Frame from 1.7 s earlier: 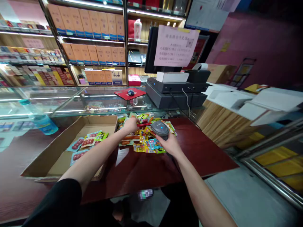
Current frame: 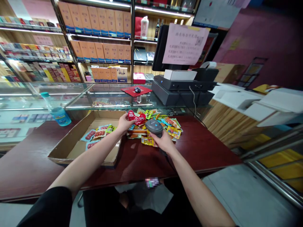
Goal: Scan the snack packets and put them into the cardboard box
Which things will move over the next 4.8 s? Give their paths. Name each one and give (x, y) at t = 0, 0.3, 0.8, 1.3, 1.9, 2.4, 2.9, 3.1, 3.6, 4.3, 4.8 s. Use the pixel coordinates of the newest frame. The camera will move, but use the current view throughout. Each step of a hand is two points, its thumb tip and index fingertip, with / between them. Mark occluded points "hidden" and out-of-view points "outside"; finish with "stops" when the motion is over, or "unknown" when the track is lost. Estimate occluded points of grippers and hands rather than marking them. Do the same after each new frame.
gray handheld barcode scanner: (154, 127) (153, 128) (154, 127) (149, 127) (162, 128) (173, 131) (171, 131) (169, 130) (172, 131) (171, 131) (158, 127)
red snack packet: (136, 118) (138, 117) (139, 118) (103, 112) (96, 127) (96, 127) (96, 127) (96, 127) (96, 127) (96, 127) hidden
long yellow-orange snack stick: hidden hidden hidden hidden hidden (156, 132) (153, 130) (147, 124) (149, 120) (147, 117) (95, 129)
left hand: (138, 120)/(134, 115) (138, 119)/(134, 114) (139, 119)/(136, 114) (101, 111)/(99, 103) (142, 124)/(142, 119) (153, 137)/(157, 131) (152, 132)/(150, 132) (147, 124)/(145, 124) (140, 117)/(139, 117) (139, 113)/(137, 113) (84, 105)/(85, 107)
right hand: (150, 134)/(151, 132) (149, 134)/(150, 130) (150, 133)/(152, 130) (145, 133)/(147, 133) (157, 133)/(159, 132) (169, 136)/(170, 137) (167, 136)/(168, 137) (166, 135)/(166, 133) (168, 137)/(169, 137) (167, 136)/(169, 137) (154, 133)/(155, 131)

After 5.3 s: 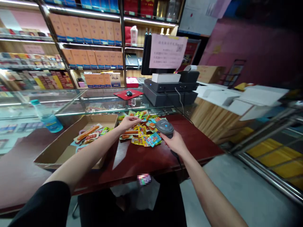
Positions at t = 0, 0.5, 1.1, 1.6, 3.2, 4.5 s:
gray handheld barcode scanner: (165, 128) (172, 135) (146, 137) (144, 136) (168, 138) (152, 140)
blue snack packet: (153, 139) (155, 136) (129, 128) (130, 128) (101, 140) (101, 140)
yellow snack packet: hidden hidden hidden hidden (147, 141) (137, 130)
left hand: (142, 120)/(140, 121) (153, 140)/(153, 135) (131, 127)/(127, 125) (130, 127)/(127, 124) (150, 137)/(148, 133) (137, 131)/(134, 126)
right hand: (161, 134)/(163, 134) (168, 140)/(170, 141) (143, 143)/(145, 142) (142, 143)/(144, 141) (166, 144)/(166, 143) (149, 147)/(150, 144)

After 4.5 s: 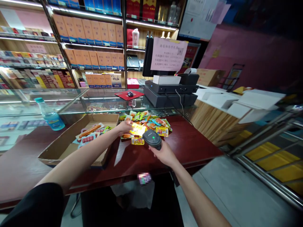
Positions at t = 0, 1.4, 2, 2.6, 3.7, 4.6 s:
gray handheld barcode scanner: (152, 139) (145, 120) (137, 119) (138, 119) (150, 113) (146, 114)
yellow snack packet: (138, 130) (98, 126) hidden hidden hidden hidden
yellow printed snack packet: (138, 141) (137, 140) (121, 113) (123, 115) hidden (84, 139)
left hand: (138, 130)/(135, 126) (137, 141)/(139, 136) (122, 112)/(117, 111) (123, 114)/(118, 113) (122, 118)/(120, 116) (128, 113)/(126, 114)
right hand: (150, 146)/(150, 144) (145, 126)/(142, 122) (135, 124)/(135, 120) (138, 125)/(136, 120) (148, 120)/(145, 116) (146, 120)/(142, 116)

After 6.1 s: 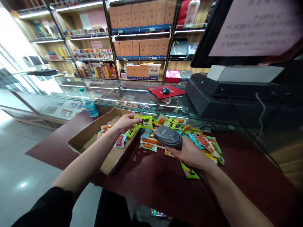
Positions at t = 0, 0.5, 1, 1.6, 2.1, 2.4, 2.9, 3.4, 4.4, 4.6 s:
gray handheld barcode scanner: (169, 137) (188, 131) (205, 129) (192, 128) (161, 140) (161, 140) (161, 140) (163, 139) (200, 123) (205, 121)
lime green snack packet: (143, 122) (120, 132) stops
lime green snack packet: (171, 123) (171, 123) (174, 124) (167, 122) (142, 125) (141, 126) (141, 127) (133, 120) (111, 127) (111, 127)
left hand: (144, 120)/(140, 119) (128, 115)/(125, 113) (172, 125)/(168, 122) (170, 123)/(164, 120) (142, 127)/(138, 123) (142, 127)/(137, 123) (142, 127)/(138, 124) (134, 120)/(131, 118) (168, 134)/(166, 131) (174, 136)/(175, 128)
right hand: (167, 147)/(163, 137) (182, 141)/(181, 138) (204, 140)/(198, 133) (192, 139)/(188, 133) (159, 150)/(157, 141) unknown

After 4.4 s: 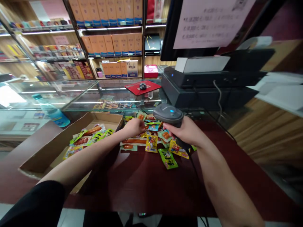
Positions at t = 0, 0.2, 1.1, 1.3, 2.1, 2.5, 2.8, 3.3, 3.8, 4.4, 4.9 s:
gray handheld barcode scanner: (169, 115) (172, 113) (159, 121) (157, 122) (135, 144) (136, 142) (136, 143) (146, 138) (147, 148) (139, 148) (142, 146)
blue snack packet: (153, 127) (153, 127) (136, 143) (137, 144) (117, 133) (119, 134) (105, 128) (71, 143) stops
light blue snack packet: (125, 134) (125, 134) (125, 134) (125, 134) (125, 134) (125, 134) (125, 134) (125, 134) (130, 134) (126, 127) (127, 129)
left hand: (146, 130)/(144, 128) (151, 132)/(152, 124) (137, 142)/(139, 137) (137, 142)/(141, 136) (114, 132)/(114, 127) (113, 133)/(114, 128) (99, 129)/(99, 124) (119, 132)/(122, 127) (124, 142)/(128, 138) (124, 129)/(122, 123) (124, 131)/(122, 124)
right hand: (163, 125)/(163, 126) (166, 123)/(165, 122) (156, 132)/(157, 130) (155, 132)/(156, 133) (136, 154)/(131, 148) (137, 152)/(133, 143) (137, 153)/(134, 144) (142, 148)/(146, 147) (140, 158)/(144, 157) (132, 157)/(138, 157) (135, 153)/(140, 156)

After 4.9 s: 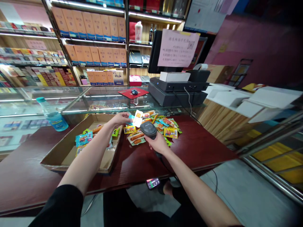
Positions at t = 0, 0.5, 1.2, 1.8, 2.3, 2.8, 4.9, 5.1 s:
gray handheld barcode scanner: (149, 131) (141, 131) (157, 131) (168, 134) (151, 137) (147, 137) (180, 141) (174, 141)
light blue snack packet: (135, 120) (114, 118) (116, 125) (117, 132) stops
small yellow snack packet: hidden hidden hidden (151, 133) (137, 123) (134, 126) (98, 136) (98, 136)
green and black snack packet: (168, 143) (168, 143) (168, 143) (168, 143) (168, 143) (168, 143) (166, 143) (160, 142)
left hand: (135, 121)/(130, 118) (115, 117)/(111, 115) (142, 123)/(138, 121) (151, 136)/(151, 129) (137, 123)/(136, 122) (136, 122)/(132, 119) (165, 145)/(160, 136) (159, 142)/(157, 134)
right hand: (145, 136)/(148, 139) (138, 138)/(141, 140) (153, 137)/(156, 138) (165, 140)/(165, 137) (150, 144)/(151, 142) (145, 143)/(148, 144) (177, 148)/(177, 147) (171, 148)/(171, 147)

